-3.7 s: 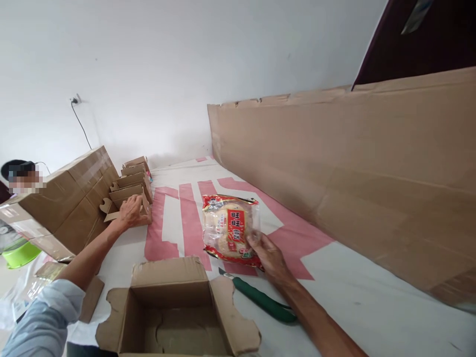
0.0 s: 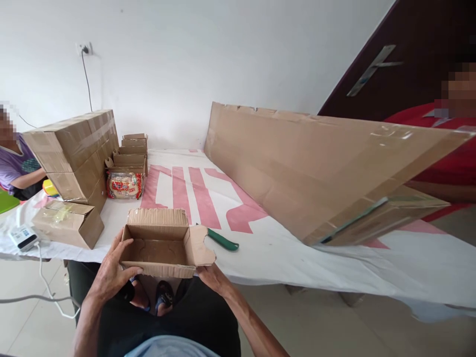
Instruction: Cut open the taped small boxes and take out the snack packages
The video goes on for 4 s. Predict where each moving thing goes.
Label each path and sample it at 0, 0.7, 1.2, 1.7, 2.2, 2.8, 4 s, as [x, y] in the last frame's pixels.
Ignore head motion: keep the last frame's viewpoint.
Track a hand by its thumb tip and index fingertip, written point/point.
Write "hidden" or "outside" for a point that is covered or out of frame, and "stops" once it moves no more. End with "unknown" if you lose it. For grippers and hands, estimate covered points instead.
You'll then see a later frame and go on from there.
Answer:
open small cardboard box: [158, 248] [160, 240] [136, 200] [124, 191] [121, 190] [119, 194] [119, 194]
green utility knife: [222, 240] [222, 240] [222, 240] [214, 235] [215, 235] [215, 236] [183, 218]
small cardboard box with yellowish tape: [69, 223] [69, 223] [69, 223] [69, 223] [69, 223] [110, 238] [158, 239]
left hand: [138, 265]/[135, 242] [135, 255]/[139, 247] [119, 210]/[124, 210] [123, 203]/[124, 193] [122, 203]/[121, 192] [128, 230]/[123, 221] [123, 233]/[124, 234]

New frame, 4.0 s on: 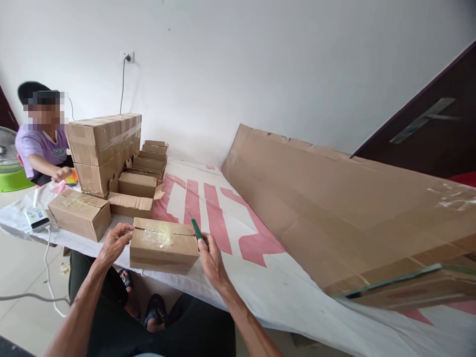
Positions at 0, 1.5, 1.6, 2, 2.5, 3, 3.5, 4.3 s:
green utility knife: [197, 230] [168, 236] [168, 236] [156, 235] [187, 230] [225, 253] [238, 262] [238, 262]
left hand: [134, 232]/[134, 233] [136, 250]/[139, 238] [136, 250]/[139, 238] [135, 250]/[140, 238] [132, 247]/[136, 235] [138, 250]/[141, 226] [139, 260]/[138, 215] [141, 234]/[141, 219]
right hand: [200, 238]/[195, 237] [175, 238]/[168, 239] [174, 237]/[167, 239] [166, 235]/[167, 241] [188, 228]/[200, 237] [227, 257]/[225, 253] [181, 258]/[185, 226] [200, 238]/[198, 228]

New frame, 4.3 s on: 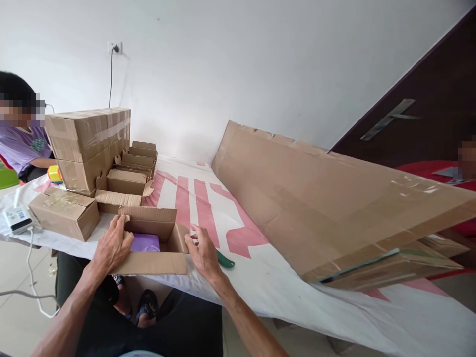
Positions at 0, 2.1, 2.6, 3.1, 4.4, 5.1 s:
small cardboard box with yellowish tape: [151, 244] [163, 243] [166, 244] [170, 244] [167, 240] [167, 240]
purple packet: [145, 243] [150, 240] [158, 236] [178, 224] [166, 199] [170, 200]
left hand: [129, 232]/[129, 217] [132, 208]/[126, 216] [139, 211]/[139, 210] [150, 247]/[147, 214] [158, 202]/[146, 194] [161, 208]/[155, 197]
right hand: [188, 234]/[186, 224] [159, 239]/[165, 235] [165, 233]/[170, 226] [187, 216]/[191, 209] [180, 200]/[180, 185] [181, 199]/[183, 190]

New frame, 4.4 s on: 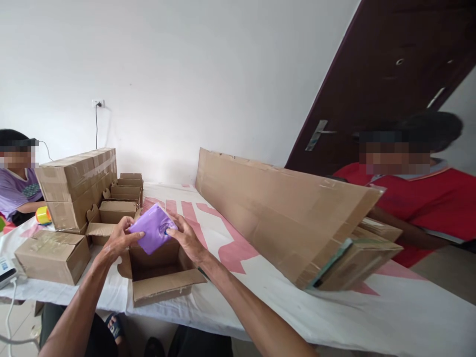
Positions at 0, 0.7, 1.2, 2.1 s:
left hand: [146, 232]/[136, 225] [149, 237]/[145, 227] [150, 243]/[150, 233] [150, 243]/[151, 233]

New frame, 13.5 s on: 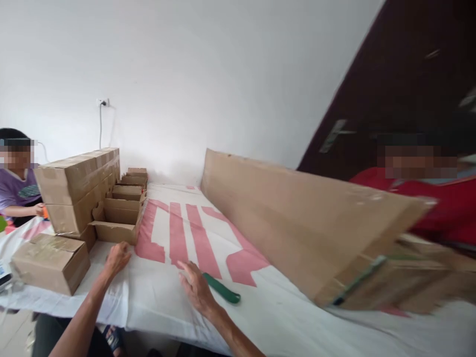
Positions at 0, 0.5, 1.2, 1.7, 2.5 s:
green utility knife: [221, 289] [210, 282] [207, 286] [205, 284] [203, 281]
small taped cardboard box: [51, 263] [51, 263] [51, 263] [67, 272] [135, 277]
left hand: [128, 254]/[127, 254] [137, 277]/[139, 279] [53, 253]/[44, 249] [61, 255]/[47, 248] [120, 279]/[110, 256]
right hand: [180, 272]/[175, 262] [216, 287]/[212, 284] [210, 290]/[210, 286] [209, 287]/[208, 283] [207, 284]/[207, 283]

